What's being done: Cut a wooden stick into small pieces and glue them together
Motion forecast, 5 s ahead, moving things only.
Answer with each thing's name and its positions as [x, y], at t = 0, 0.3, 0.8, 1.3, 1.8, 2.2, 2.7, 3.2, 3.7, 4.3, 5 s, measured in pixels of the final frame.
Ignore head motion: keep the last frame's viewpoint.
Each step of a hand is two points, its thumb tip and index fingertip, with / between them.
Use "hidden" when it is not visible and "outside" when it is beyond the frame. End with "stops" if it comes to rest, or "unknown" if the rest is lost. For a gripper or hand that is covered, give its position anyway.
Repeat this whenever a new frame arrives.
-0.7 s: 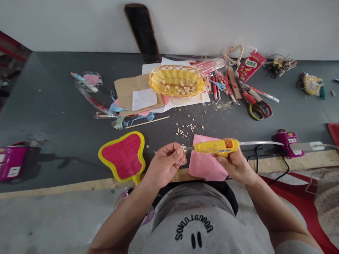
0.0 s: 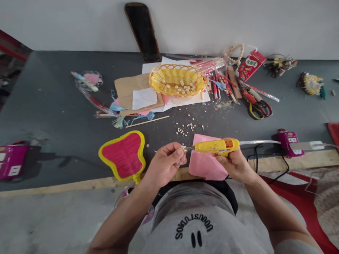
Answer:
yellow hot glue gun: [217, 146] [217, 146] [218, 145] [219, 144] [217, 138] [219, 140] stops
cluster of glued wooden pieces: [184, 148] [184, 148] [184, 147] [183, 145] [177, 149] [174, 154] [171, 154] [182, 156] [186, 158] [190, 160] [190, 157]
small cut wooden piece: hidden hidden hidden hidden hidden hidden [187, 126] [184, 156] [187, 158] hidden hidden
left hand: [183, 150]/[181, 157] [184, 149]/[181, 157] [184, 149]/[181, 154] [183, 146]/[180, 152] [177, 150]/[173, 157] [174, 156]/[171, 162] [170, 157]/[168, 163] [181, 159]/[179, 162] [187, 161]/[184, 162] [191, 162]/[187, 164] [191, 160]/[190, 161]
right hand: [217, 157]/[217, 146] [217, 157]/[218, 145] [218, 157]/[220, 145] [223, 152]/[221, 147] [225, 132]/[223, 130] [192, 121]/[191, 125] [188, 125]/[188, 129] [185, 155]/[186, 159] [190, 157]/[193, 162] [195, 159]/[196, 160] [194, 166]/[191, 152]

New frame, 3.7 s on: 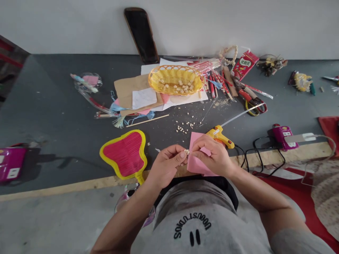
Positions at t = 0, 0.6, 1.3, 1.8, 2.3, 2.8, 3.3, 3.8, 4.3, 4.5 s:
left hand: [188, 153]/[186, 156] [192, 154]/[188, 158] [192, 152]/[191, 155] [192, 153]/[190, 153] [188, 152]/[188, 151] [188, 154]/[188, 151] [185, 155]/[187, 153] [187, 153]/[188, 149] [187, 153]/[191, 151] [189, 155]/[188, 148]
right hand: [191, 151]/[194, 155] [196, 152]/[197, 153] [195, 159]/[192, 146] [196, 153]/[190, 152] [192, 153]/[188, 151] [205, 143]/[206, 158] [192, 146]/[194, 154] [191, 149]/[188, 151] [192, 150]/[189, 155] [193, 152]/[189, 152]

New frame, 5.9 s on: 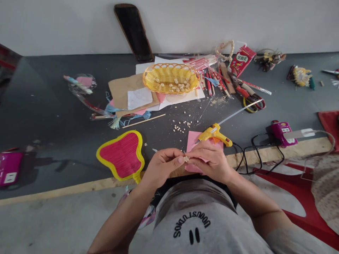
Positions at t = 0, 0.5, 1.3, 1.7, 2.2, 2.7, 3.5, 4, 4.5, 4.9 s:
cluster of glued wooden pieces: [186, 159] [187, 159] [184, 145] [193, 138] [164, 78] [168, 83] hidden hidden hidden hidden
left hand: [187, 157]/[185, 162] [187, 157]/[186, 161] [185, 145]/[185, 149] [194, 134]/[191, 140] [162, 76]/[162, 80] [166, 79]/[166, 84] [167, 89]/[167, 93] [170, 140]/[171, 139] [180, 150]/[180, 152] [178, 143]/[179, 145]
right hand: [189, 161]/[183, 157] [190, 160]/[183, 157] [193, 151]/[195, 147] [201, 139]/[197, 143] [218, 129]/[216, 141] [210, 128]/[208, 137] [215, 129]/[215, 142] [217, 141]/[216, 149] [208, 142]/[207, 145] [218, 136]/[216, 128]

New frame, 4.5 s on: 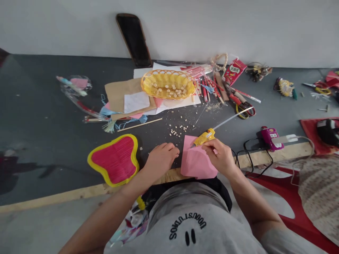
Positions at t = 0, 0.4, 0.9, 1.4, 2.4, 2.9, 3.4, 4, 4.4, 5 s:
yellow hot glue gun: [206, 138] [207, 136] [206, 134] [206, 134] [207, 137] [213, 132] [222, 122] [227, 124] [219, 122] [208, 128]
pink paper sheet: [199, 158] [199, 158] [199, 158] [199, 158] [199, 158] [199, 158] [207, 155] [215, 152] [213, 151] [210, 151]
left hand: [176, 154]/[176, 156] [175, 147]/[176, 149] [176, 139]/[181, 136] [185, 139]/[186, 144] [163, 140]/[154, 149] [158, 140]/[159, 135] [192, 170]/[194, 163] [200, 167]/[203, 156] [200, 167]/[202, 156] [159, 132]/[161, 133]
right hand: [205, 146]/[204, 149] [214, 141]/[212, 132] [210, 137]/[208, 139] [198, 141]/[195, 137] [216, 144]/[214, 139] [224, 142]/[221, 137] [222, 134]/[226, 134] [228, 131]/[220, 132] [222, 128]/[215, 130] [208, 133]/[204, 133]

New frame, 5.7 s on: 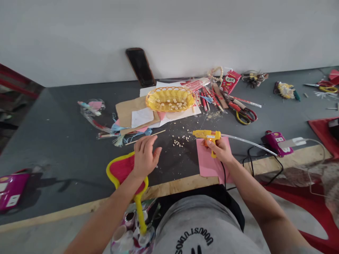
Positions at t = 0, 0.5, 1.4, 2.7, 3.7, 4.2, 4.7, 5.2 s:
left hand: [159, 148]/[157, 137] [172, 127]/[174, 124] [180, 136]/[179, 133] [181, 138]/[180, 135] [184, 141]/[183, 138] stops
right hand: [207, 141]/[204, 142] [208, 140]/[206, 139] [205, 142]/[204, 143] [205, 143]/[202, 147] [208, 146]/[204, 149] [207, 146]/[204, 144] [207, 146]/[204, 141] [207, 146]/[205, 140]

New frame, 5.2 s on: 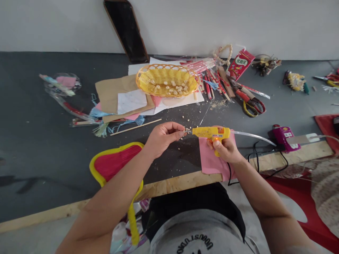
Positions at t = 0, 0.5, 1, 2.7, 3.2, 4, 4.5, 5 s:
yellow hot glue gun: [212, 133] [212, 133] [212, 133] [217, 130] [223, 130] [222, 132] [213, 137] [213, 137]
small cut wooden piece: [186, 130] [186, 130] [185, 130] [181, 127] [182, 127] [177, 125] [173, 121] [171, 120]
left hand: [187, 133]/[185, 130] [187, 132]/[184, 130] [186, 131]/[184, 129] [182, 129]/[180, 125] [184, 130]/[180, 125] [180, 127]/[177, 123] [174, 123]/[173, 119] [173, 121]/[171, 119]
right hand: [215, 141]/[210, 133] [215, 140]/[210, 133] [215, 141]/[210, 134] [220, 131]/[223, 130] [225, 143]/[227, 132] [229, 136]/[230, 132] [194, 120]/[190, 121] [178, 128]/[179, 126]

